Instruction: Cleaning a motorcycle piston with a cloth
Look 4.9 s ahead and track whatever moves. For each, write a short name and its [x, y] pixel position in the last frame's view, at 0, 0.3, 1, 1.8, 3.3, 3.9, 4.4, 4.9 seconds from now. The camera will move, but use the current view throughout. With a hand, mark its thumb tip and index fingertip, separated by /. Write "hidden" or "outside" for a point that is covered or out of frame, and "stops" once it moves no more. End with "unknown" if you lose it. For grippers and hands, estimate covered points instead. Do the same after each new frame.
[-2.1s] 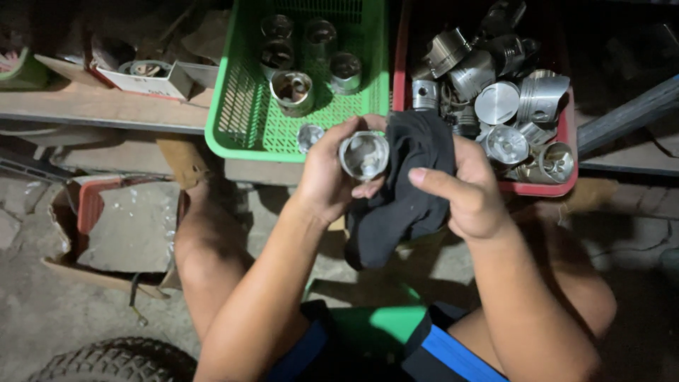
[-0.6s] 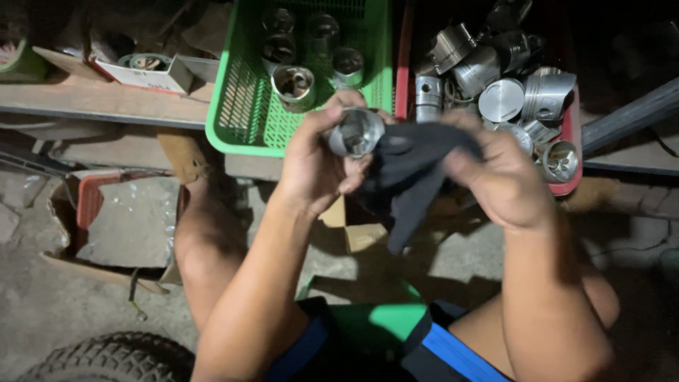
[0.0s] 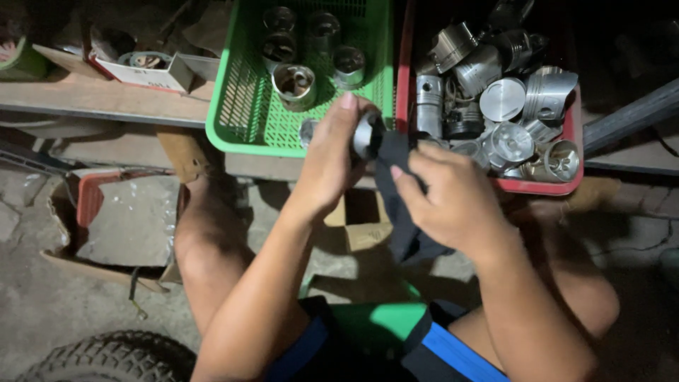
silver metal piston: [365, 136] [372, 148] [377, 156] [378, 163] [379, 134] [361, 145] [361, 146] [370, 141]
dark grey cloth: [403, 202] [371, 203] [393, 213] [384, 222] [405, 213] [398, 217] [398, 213] [401, 223]
left hand: [351, 95]/[382, 114] [366, 114]/[371, 130] [373, 119]/[379, 136] [378, 126]/[384, 147] [381, 127]/[395, 107] [366, 146]/[384, 123] [358, 138]/[378, 127] [359, 142]/[370, 119]
right hand: [398, 172]/[414, 184] [375, 192]/[381, 184] [390, 195]/[397, 199] [381, 202]/[405, 205] [415, 152]/[396, 149] [402, 188]/[379, 157] [391, 187]/[371, 155] [423, 169]/[377, 143]

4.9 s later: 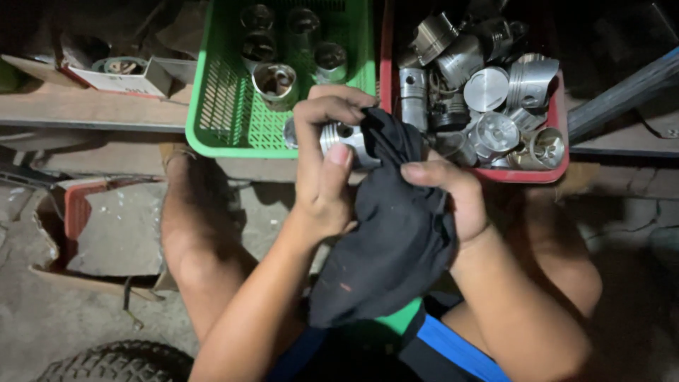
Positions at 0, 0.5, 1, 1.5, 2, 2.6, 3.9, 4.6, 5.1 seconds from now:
silver metal piston: [349, 144] [347, 151] [352, 147] [341, 137] [362, 148] [356, 158] [364, 168] [371, 127] [368, 139]
dark grey cloth: [387, 225] [387, 213] [381, 208] [351, 196] [384, 189] [374, 208] [381, 199] [401, 188] [383, 205]
left hand: [337, 147]/[349, 122] [341, 144]/[361, 130] [340, 131]/[372, 126] [317, 109]/[351, 107] [349, 117]/[378, 118] [359, 123]/[386, 133] [368, 132]/[382, 149] [358, 121]/[389, 94] [338, 119]/[393, 137]
right hand: [406, 169]/[359, 145] [391, 178]/[360, 152] [365, 189]/[358, 183] [343, 196]/[345, 198] [371, 185]/[372, 188] [360, 197]/[379, 202] [383, 197]/[416, 195] [400, 185]/[392, 175] [382, 197]/[381, 193]

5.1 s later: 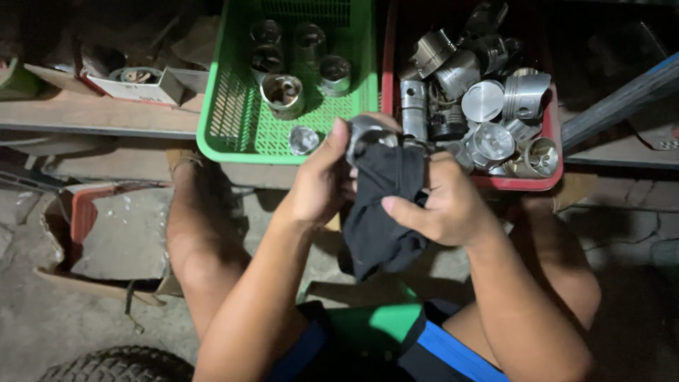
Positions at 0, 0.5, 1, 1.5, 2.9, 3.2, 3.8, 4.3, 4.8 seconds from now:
silver metal piston: [370, 140] [368, 129] [369, 138] [384, 153] [387, 161] [390, 161] [377, 128] stops
dark grey cloth: [384, 204] [383, 181] [388, 209] [439, 167] [427, 180] [424, 179] [387, 199] [390, 210] [395, 208]
left hand: [342, 120]/[394, 139] [351, 123]/[386, 104] [336, 113]/[390, 114] [355, 122]/[413, 140] [363, 128]/[390, 169] [366, 128]/[402, 145] [363, 125]/[379, 92] [367, 135]/[380, 90] [391, 144]/[379, 92]
right hand: [383, 196]/[382, 193] [384, 187]/[383, 183] [374, 200]/[369, 185] [454, 169]/[441, 113] [442, 176]/[425, 126] [437, 174]/[421, 132] [379, 183]/[409, 188] [383, 175]/[400, 184] [395, 174]/[392, 165]

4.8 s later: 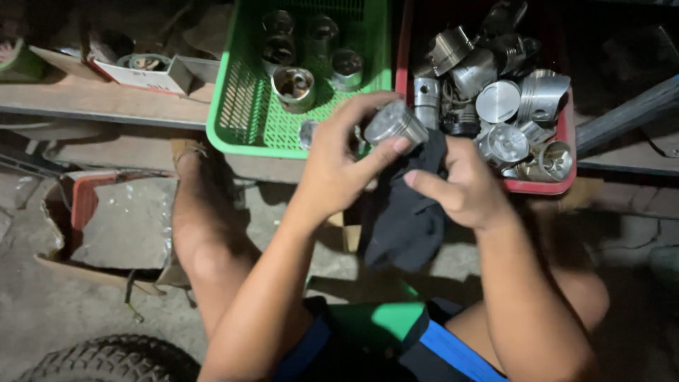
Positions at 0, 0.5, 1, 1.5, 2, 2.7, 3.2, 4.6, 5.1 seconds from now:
silver metal piston: [396, 127] [383, 143] [399, 133] [390, 131] [392, 139] [401, 139] [399, 129] stops
dark grey cloth: [406, 207] [465, 171] [446, 183] [446, 174] [439, 189] [440, 189] [435, 176] [428, 173] [426, 176]
left hand: [409, 142]/[398, 89] [401, 158]/[377, 123] [418, 155]/[403, 105] [378, 118]/[395, 112] [375, 124]/[398, 134] [380, 122]/[389, 116] [388, 122]/[397, 114] [385, 119]/[398, 112] [397, 126]/[398, 119]
right hand: [408, 173]/[404, 163] [475, 151]/[462, 133] [447, 159]/[465, 167] [459, 150]/[452, 125] [442, 169]/[433, 133] [445, 172]/[440, 160] [439, 167]/[438, 159] [430, 164]/[425, 147] [437, 159]/[431, 148]

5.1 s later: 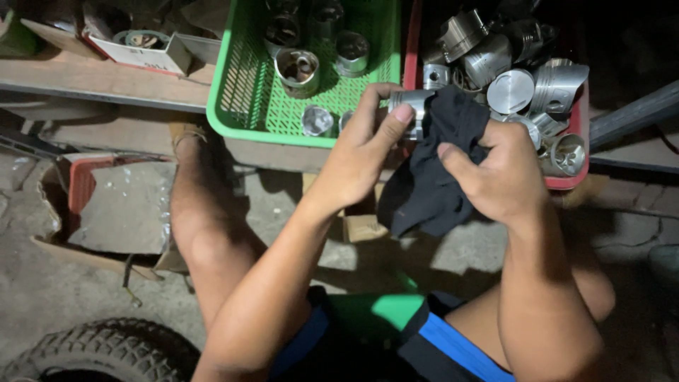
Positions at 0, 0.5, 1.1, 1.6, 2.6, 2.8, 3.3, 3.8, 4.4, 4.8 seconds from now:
silver metal piston: [411, 112] [401, 110] [404, 115] [394, 125] [384, 117] [378, 102] [383, 108] [379, 110] [383, 118] [384, 121]
dark grey cloth: [433, 164] [419, 166] [423, 164] [427, 171] [413, 167] [417, 164] [412, 168] stops
left hand: [406, 109]/[407, 103] [402, 114]/[411, 90] [407, 114]/[415, 95] [399, 126]/[411, 133] [372, 95]/[403, 94] [352, 86]/[386, 78] [373, 106]/[398, 83] [368, 112]/[400, 79] [373, 110]/[406, 92] [365, 100]/[407, 87]
right hand: [446, 147]/[439, 135] [430, 149]/[444, 157] [430, 145]/[440, 155] [432, 167]/[436, 169] [411, 159]/[420, 166] [427, 151]/[426, 155] [415, 155]/[422, 162] [417, 162]/[422, 167] [413, 166]/[424, 171] [417, 157]/[430, 175]

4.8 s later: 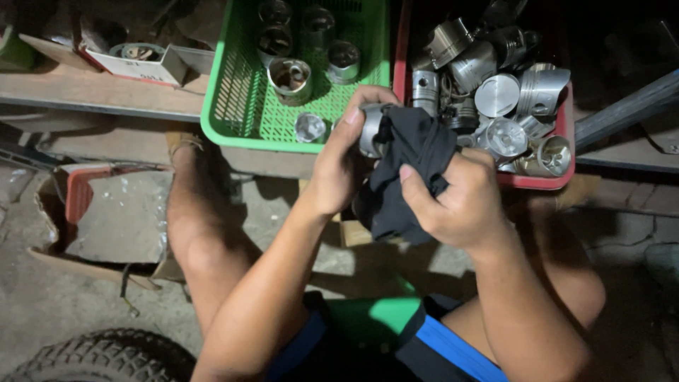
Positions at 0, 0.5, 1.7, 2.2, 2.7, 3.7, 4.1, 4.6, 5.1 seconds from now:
dark grey cloth: [402, 173] [398, 178] [396, 176] [406, 177] [409, 189] [398, 182] stops
left hand: [356, 111]/[397, 98] [365, 113]/[400, 106] [370, 101]/[397, 100] [393, 120]/[400, 116] [388, 116]/[397, 96] [365, 105]/[392, 111] [365, 103]/[401, 121] [374, 120]/[396, 126] [376, 116]/[394, 127]
right hand: [408, 164]/[421, 181] [411, 163]/[421, 178] [402, 173]/[416, 179] [406, 172]/[423, 182] [410, 180]/[417, 181] [405, 172]/[414, 177] [395, 173]/[409, 188] [406, 170]/[414, 178] [406, 166]/[411, 176]

